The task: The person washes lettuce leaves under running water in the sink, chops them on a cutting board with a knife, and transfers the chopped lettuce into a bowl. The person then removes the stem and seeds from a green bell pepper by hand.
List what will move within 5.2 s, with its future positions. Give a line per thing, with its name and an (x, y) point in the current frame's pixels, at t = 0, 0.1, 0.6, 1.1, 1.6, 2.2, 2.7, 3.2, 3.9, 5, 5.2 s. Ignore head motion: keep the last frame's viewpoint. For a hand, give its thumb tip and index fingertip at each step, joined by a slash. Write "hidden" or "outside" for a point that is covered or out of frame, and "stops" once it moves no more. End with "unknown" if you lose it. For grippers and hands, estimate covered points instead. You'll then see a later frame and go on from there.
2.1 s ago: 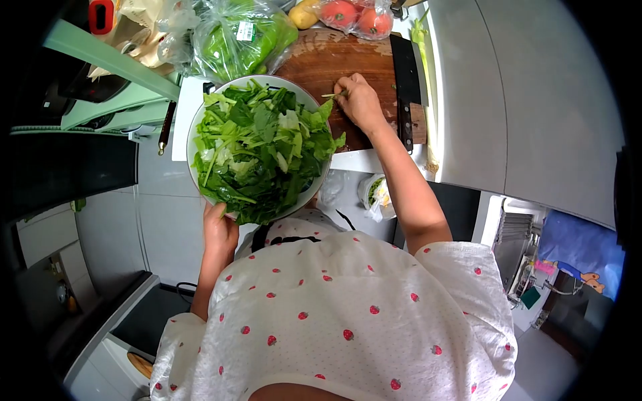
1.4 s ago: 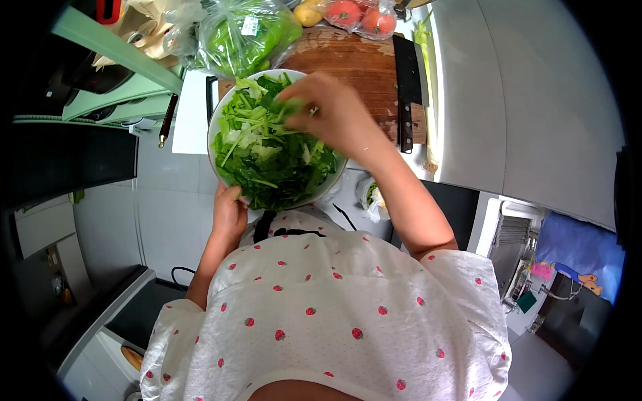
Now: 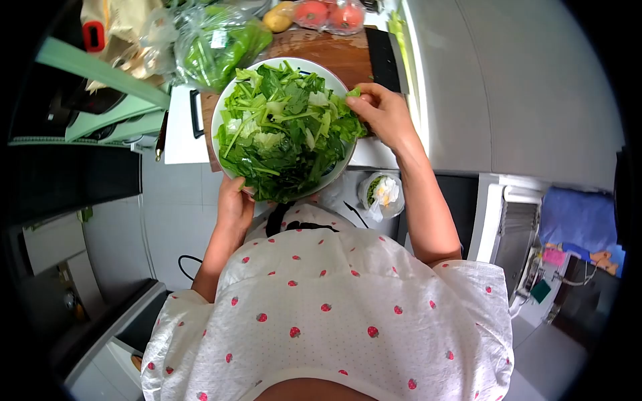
large white bowl of chopped greens: (285, 129) (286, 130) (285, 135) (318, 198) (390, 303) (427, 375) (445, 394) (447, 396) (446, 390) (451, 383) (451, 383)
left hand: (245, 178)/(245, 155) (245, 176)/(244, 153) (236, 167)/(241, 136) (258, 191)/(276, 171) (346, 279)/(367, 265) (423, 342)/(425, 343) (443, 376)/(442, 376) (443, 383)/(443, 382) (441, 379)/(443, 377) (455, 362)/(449, 365) (458, 323)/(453, 327)
right hand: (350, 101)/(358, 94) (355, 102)/(360, 96) (372, 128)/(383, 112) (377, 245)/(386, 237) (412, 363)/(423, 360) (401, 396)/(401, 388) (410, 398)/(409, 393) (416, 390)/(414, 388) (415, 392)/(412, 389) (455, 367)/(451, 367) (460, 342)/(457, 342)

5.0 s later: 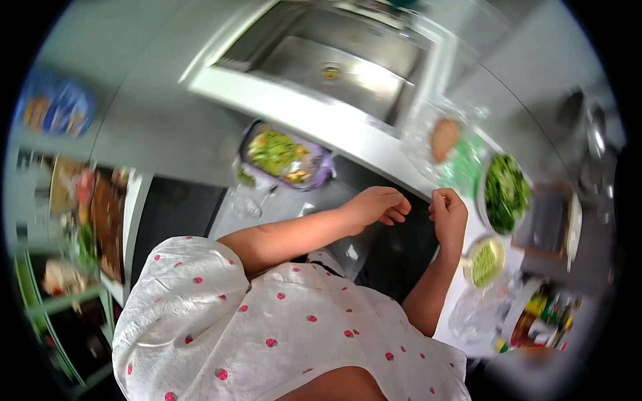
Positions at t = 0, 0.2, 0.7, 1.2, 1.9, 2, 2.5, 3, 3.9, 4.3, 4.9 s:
yellow potato: (83, 215) (83, 215) (83, 215) (83, 215) (83, 215) (83, 215) (78, 206) (82, 201) (77, 206) (78, 208) (72, 217)
clear plastic bag of tomatoes: (85, 188) (85, 188) (85, 188) (85, 188) (85, 188) (85, 188) (80, 184) (85, 175) (81, 179) (78, 181) (68, 193)
left hand: (402, 195)/(407, 207) (280, 179)/(291, 187) (142, 262)/(149, 259) (121, 263)/(122, 260) (81, 202)/(78, 200) (84, 193)/(81, 191) (79, 207)/(75, 203) (81, 202)/(78, 203) (82, 206)/(72, 209) (83, 206)/(74, 215) (77, 217)/(72, 219)
right hand: (436, 192)/(434, 197) (360, 173)/(363, 175) (158, 232)/(158, 224) (121, 224)/(120, 219) (106, 215)/(105, 212) (102, 214)/(101, 212) (79, 204)/(75, 204) (86, 192)/(79, 194) (86, 191)/(78, 192) (85, 196)/(79, 196) (74, 205)/(71, 203)

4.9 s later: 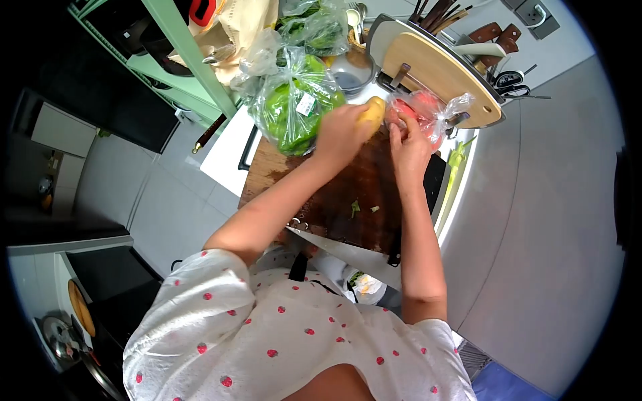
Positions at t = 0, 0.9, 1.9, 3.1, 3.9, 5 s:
yellow potato: (371, 114) hidden (360, 124) stops
clear plastic bag of green peppers: (297, 105) (293, 107) (291, 103) (294, 105) (303, 109) (305, 94)
long green pepper: hidden hidden hidden hidden (303, 78) (346, 117)
left hand: (366, 128)/(365, 107) (270, 98)/(260, 86) (242, 59)/(248, 54) (303, 126)/(301, 102) (299, 121)/(302, 101) (291, 119)/(299, 85)
right hand: (394, 127)/(398, 117) (304, 81)/(310, 80) (315, 102)/(303, 92) (307, 71)/(298, 59) (311, 83)/(319, 64) (376, 157)/(398, 137)

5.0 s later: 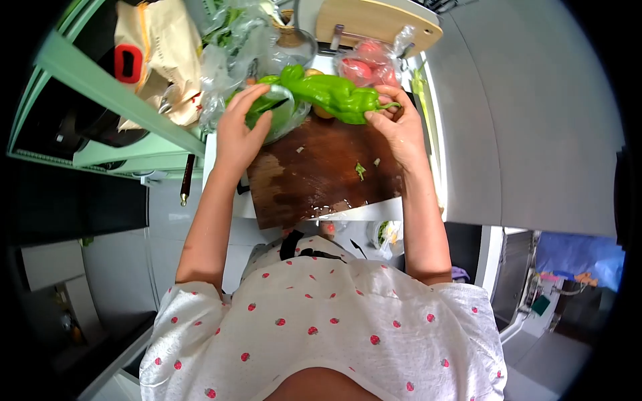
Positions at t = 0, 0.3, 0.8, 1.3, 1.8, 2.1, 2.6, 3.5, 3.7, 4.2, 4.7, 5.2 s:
long green pepper: (323, 94) (357, 138) (425, 236) (468, 292) (476, 285) (479, 279) (484, 286) (478, 296) (482, 296) (483, 293) (472, 296) (468, 300)
pale pepper seed core: hidden hidden hidden hidden hidden hidden hidden hidden hidden (490, 293) (480, 294) (476, 298)
left hand: (273, 120)/(265, 86) (369, 157)/(380, 109) (414, 258)/(439, 231) (456, 299)/(473, 277) (475, 293)/(483, 273) (484, 279)/(483, 269) (486, 283)/(488, 275) (489, 288)/(487, 279) (491, 289)/(487, 282) (492, 285)/(485, 282) (488, 288)/(479, 283) (484, 291)/(473, 288)
right hand: (367, 115)/(376, 90) (377, 155)/(387, 136) (445, 250)/(442, 246) (484, 299)/(480, 298) (476, 296)/(481, 288) (471, 288)/(484, 278) (478, 289)/(489, 285) (487, 293)/(487, 287) (487, 296)/(489, 288) (489, 296)/(493, 292) (476, 296)/(484, 294) (476, 302)/(475, 300)

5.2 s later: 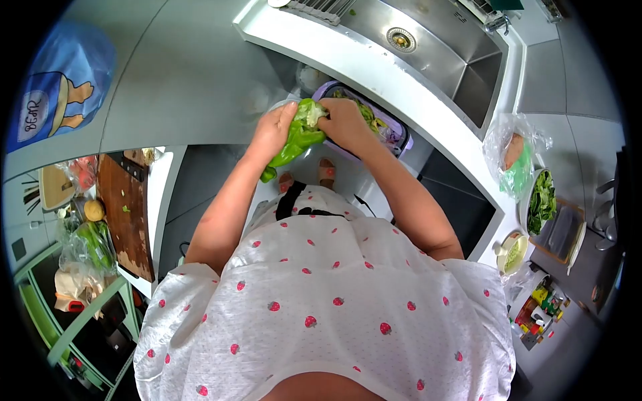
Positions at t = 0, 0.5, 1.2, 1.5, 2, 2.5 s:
long green pepper: (297, 138) (320, 130) (320, 99) (340, 52) outside outside
pale pepper seed core: (315, 115) (338, 103) (402, 114) hidden hidden hidden
left hand: (294, 104)/(296, 113) (323, 95)/(321, 104) (328, 72)/(323, 76) (325, 6)/(340, 25) outside outside
right hand: (318, 120)/(321, 116) (343, 110)/(346, 101) (399, 123)/(395, 123) (378, 104)/(391, 77) (436, 13)/(435, 0) outside

